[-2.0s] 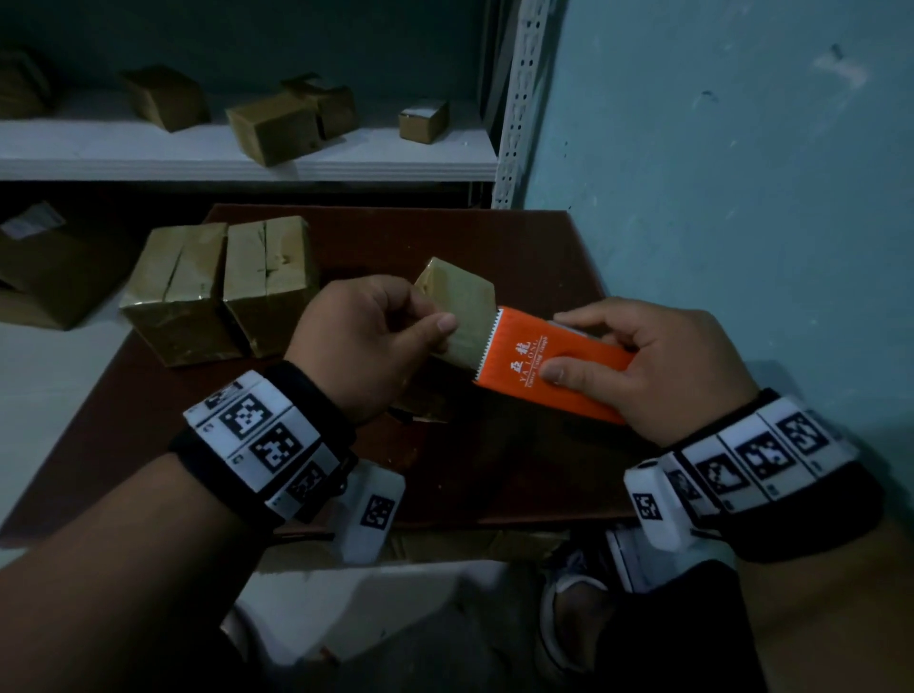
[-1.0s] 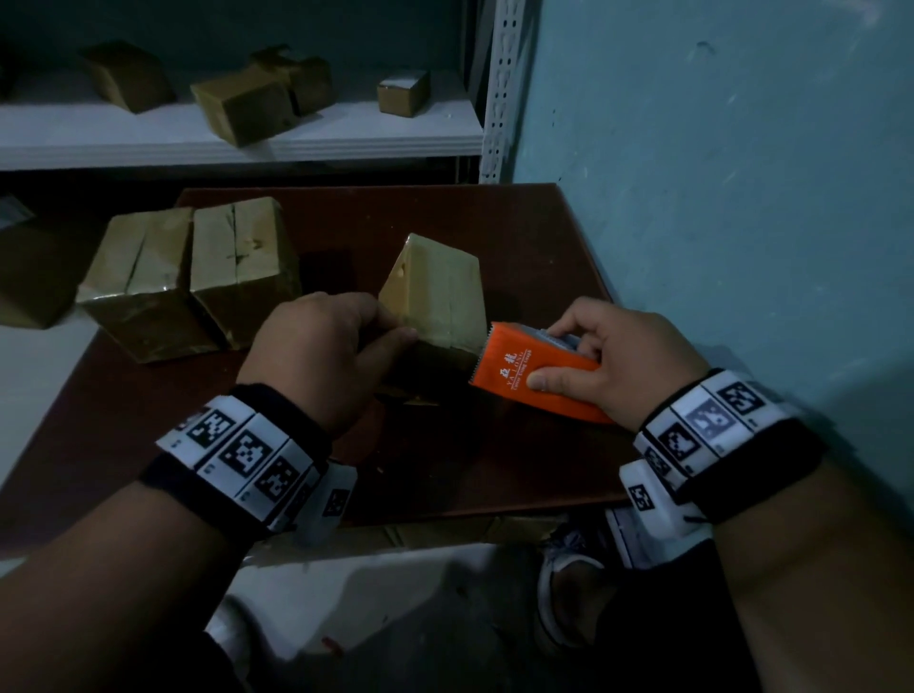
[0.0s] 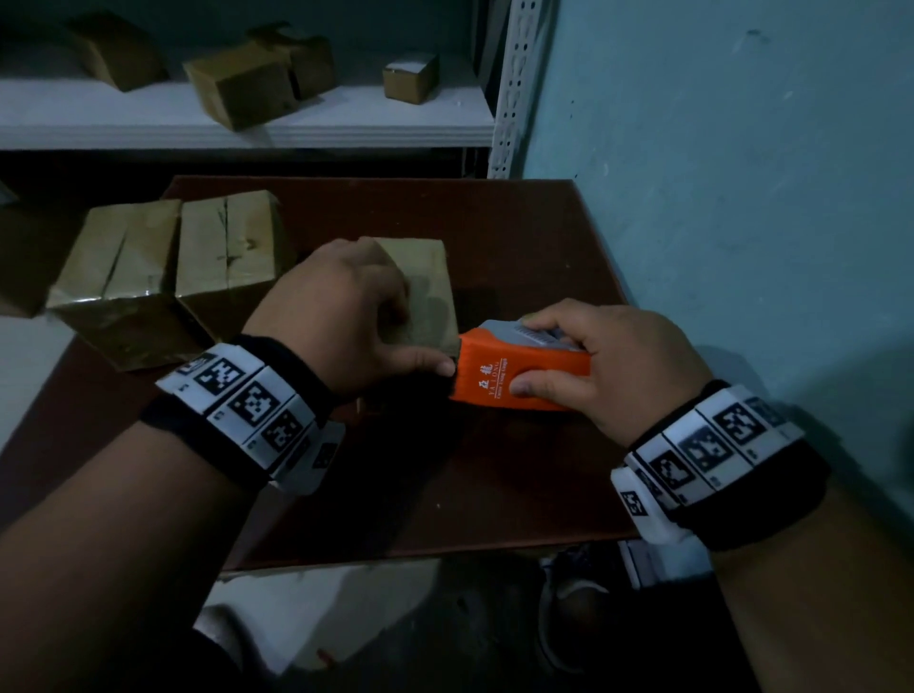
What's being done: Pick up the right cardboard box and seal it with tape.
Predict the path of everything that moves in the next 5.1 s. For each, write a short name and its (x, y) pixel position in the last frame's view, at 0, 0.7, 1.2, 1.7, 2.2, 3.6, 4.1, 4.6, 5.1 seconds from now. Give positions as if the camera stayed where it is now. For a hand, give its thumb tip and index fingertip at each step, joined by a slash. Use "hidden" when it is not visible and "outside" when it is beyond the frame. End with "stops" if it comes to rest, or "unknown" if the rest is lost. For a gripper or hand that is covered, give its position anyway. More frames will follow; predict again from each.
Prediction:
small brown cardboard box: (411, 312) (400, 319) (400, 319) (400, 319) (400, 319) (399, 354) (405, 346) stops
orange tape dispenser: (533, 367) (524, 356) (543, 337) (587, 308) (541, 358) (566, 370) stops
left hand: (447, 370)/(399, 327) (438, 358)/(428, 302) (448, 354)/(424, 307) (451, 362)/(432, 313) (422, 319)/(431, 303) (412, 381)/(405, 308) (414, 335)/(359, 294) (416, 347)/(363, 294) (432, 435)/(357, 296)
right hand: (509, 383)/(525, 321) (502, 366)/(516, 307) (517, 343)/(540, 295) (558, 306)/(595, 282) (515, 367)/(550, 329) (459, 263)/(435, 265) (445, 300)/(448, 270) (437, 315)/(426, 279) (436, 321)/(431, 279)

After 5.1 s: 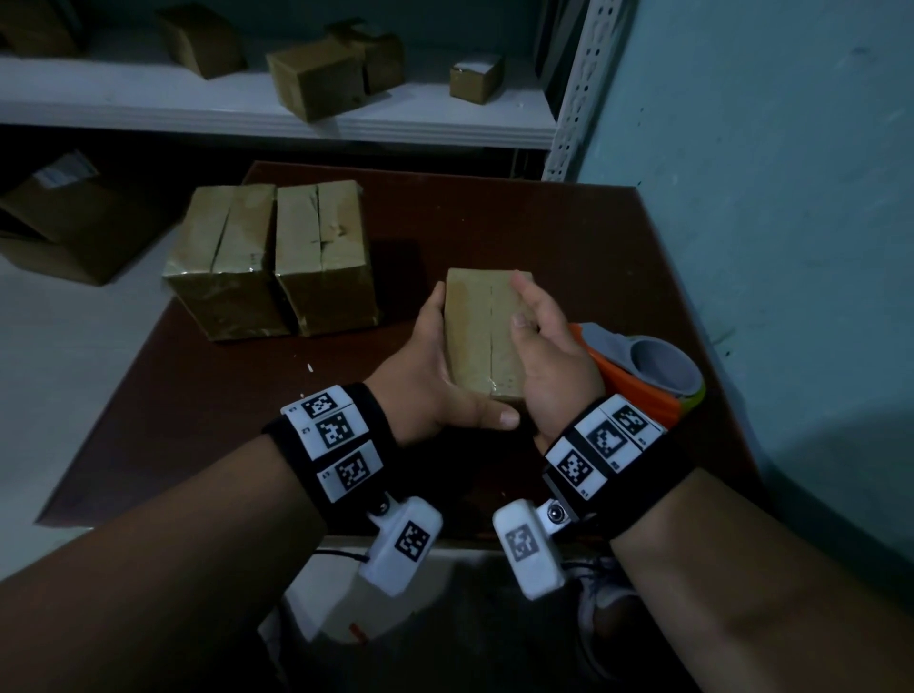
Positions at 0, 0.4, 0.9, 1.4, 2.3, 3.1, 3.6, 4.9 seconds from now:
small brown cardboard box: (486, 337) (485, 337) (487, 330) (483, 318) (492, 332) (471, 329) (491, 330) (485, 347)
orange tape dispenser: (640, 373) (640, 373) (640, 373) (640, 373) (640, 373) (640, 373) (640, 373) (612, 361)
left hand: (513, 423)/(437, 286) (497, 422)/(434, 283) (505, 402)/(445, 278) (499, 352)/(440, 256) (440, 278)/(417, 270) (444, 283)/(456, 251) (444, 311)/(451, 292) (460, 327)/(454, 302)
right hand: (516, 315)/(513, 274) (535, 289)/(520, 264) (536, 287)/(549, 264) (507, 310)/(542, 251) (490, 329)/(470, 283) (473, 382)/(488, 280) (510, 335)/(525, 289) (583, 396)/(620, 322)

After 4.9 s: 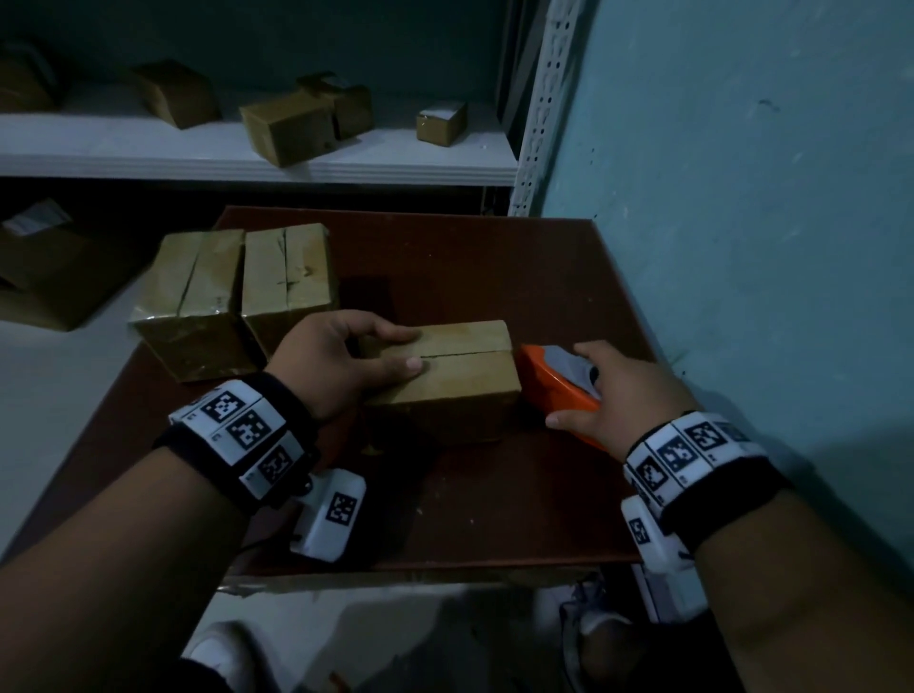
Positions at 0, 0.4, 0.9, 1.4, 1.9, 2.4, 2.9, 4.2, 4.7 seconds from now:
small brown cardboard box: (443, 379) (454, 412) (443, 423) (421, 428) (421, 428) (421, 428) (421, 428) (456, 431) (453, 429)
orange tape dispenser: (568, 386) (609, 343) (467, 341) (449, 344) (438, 343) (476, 347) (465, 372) (503, 375) (555, 391)
left hand: (420, 361)/(415, 337) (430, 387)/(428, 356) (437, 400)/(435, 362) (415, 297)/(403, 282) (389, 313)/(355, 287) (335, 322)/(297, 300) (364, 372)/(342, 353) (427, 332)/(428, 351) (471, 370)/(432, 356)
right hand: (545, 420)/(577, 348) (606, 327)/(610, 322) (470, 270)/(523, 326) (456, 272)/(508, 319) (439, 278)/(492, 310) (459, 290)/(519, 312) (442, 324)/(503, 336) (466, 334)/(534, 347) (518, 353)/(572, 362)

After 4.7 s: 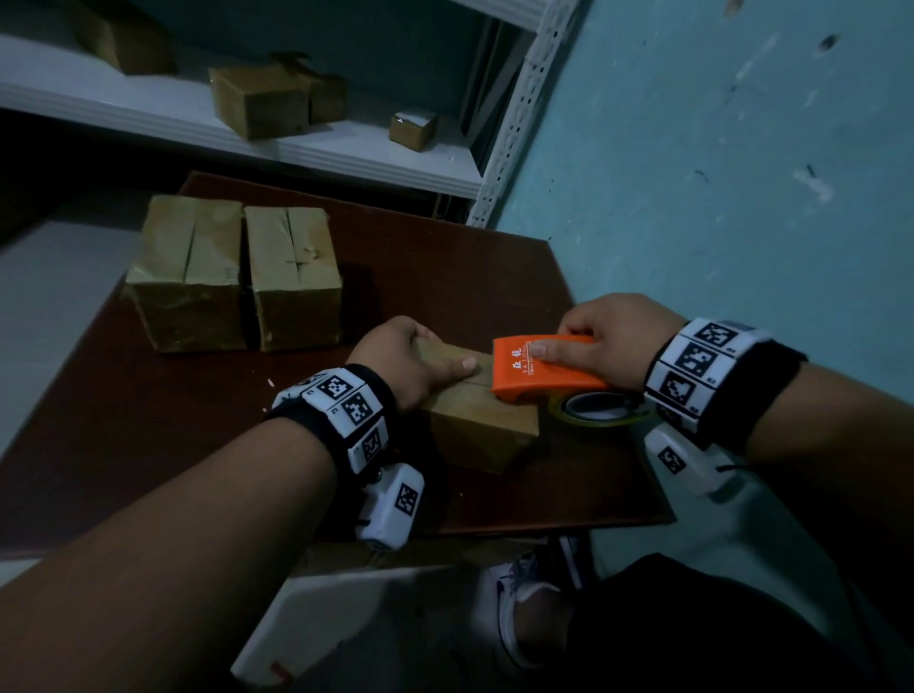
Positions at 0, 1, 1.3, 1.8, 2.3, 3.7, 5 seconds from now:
small brown cardboard box: (474, 404) (479, 404) (483, 402) (487, 402) (489, 399) (499, 396) (477, 392)
orange tape dispenser: (563, 376) (568, 383) (616, 389) (601, 407) (567, 380) (590, 394) (590, 394)
left hand: (478, 357)/(440, 344) (494, 353)/(460, 355) (501, 355)/(458, 358) (502, 356)/(458, 360) (502, 356)/(455, 360) (494, 347)/(454, 361) (440, 326)/(434, 301)
right hand: (527, 345)/(562, 356) (540, 354)/(568, 368) (590, 362)/(616, 373) (571, 390)/(611, 392) (559, 379)/(581, 361) (535, 368)/(526, 357) (491, 348)/(492, 335)

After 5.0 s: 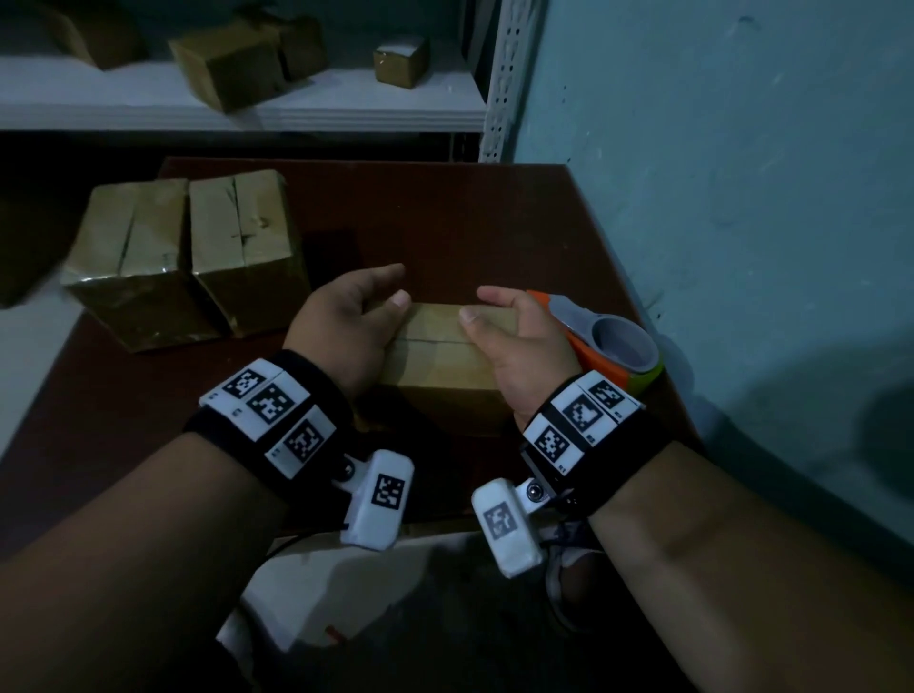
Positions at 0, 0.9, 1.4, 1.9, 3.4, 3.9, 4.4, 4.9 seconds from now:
small brown cardboard box: (440, 360) (437, 360) (428, 360) (421, 351) (455, 327) stops
orange tape dispenser: (600, 344) (600, 344) (600, 344) (600, 344) (590, 304) (552, 336) (550, 347) (593, 361)
left hand: (403, 285)/(398, 256) (427, 319)/(427, 279) (388, 302)/(418, 275) (379, 293)/(329, 270) (397, 278)/(377, 240) (462, 279)/(460, 311) (444, 309)/(433, 333) (406, 367)/(392, 384)
right hand: (468, 303)/(473, 287) (447, 347)/(468, 303) (467, 302)/(470, 306) (489, 305)/(484, 303) (586, 312)/(597, 276) (553, 311)/(539, 267) (542, 336)/(537, 276) (575, 363)/(570, 299)

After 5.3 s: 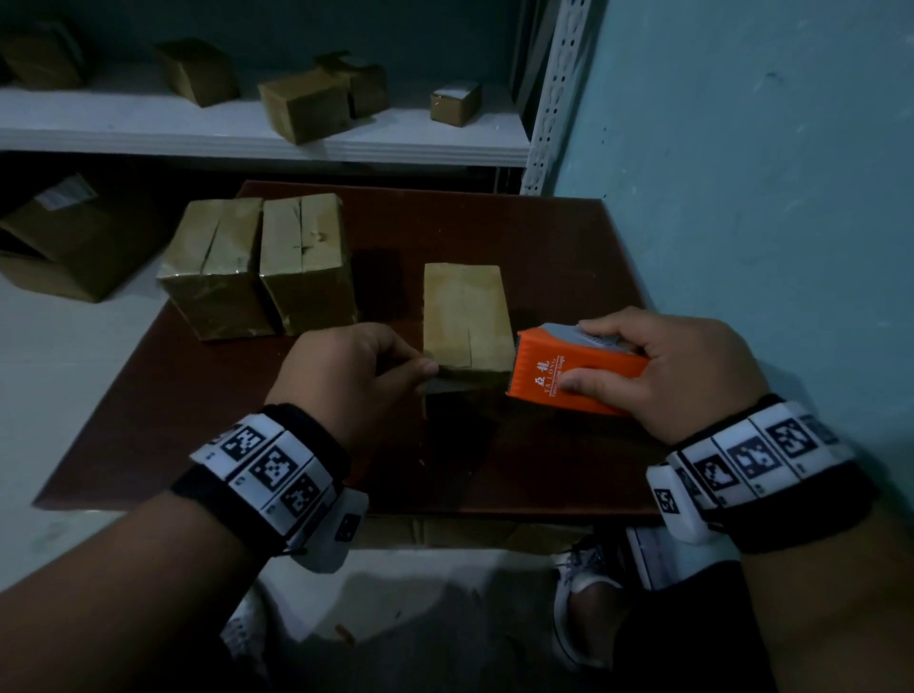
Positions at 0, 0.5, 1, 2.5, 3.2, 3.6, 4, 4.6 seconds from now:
small brown cardboard box: (466, 333) (466, 333) (466, 333) (466, 333) (466, 333) (466, 333) (466, 333) (411, 331)
left hand: (434, 363)/(421, 367) (464, 364)/(415, 312) (510, 373)/(502, 302) (492, 323)/(503, 297) (475, 413)/(467, 320) (459, 418)/(455, 324) (464, 412)/(455, 320) (459, 397)/(420, 278)
right hand: (565, 375)/(579, 324) (557, 373)/(575, 325) (564, 365)/(573, 321) (564, 356)/(599, 340) (498, 361)/(505, 364) (478, 367)/(481, 392) (499, 331)/(480, 346) (465, 303)/(478, 284)

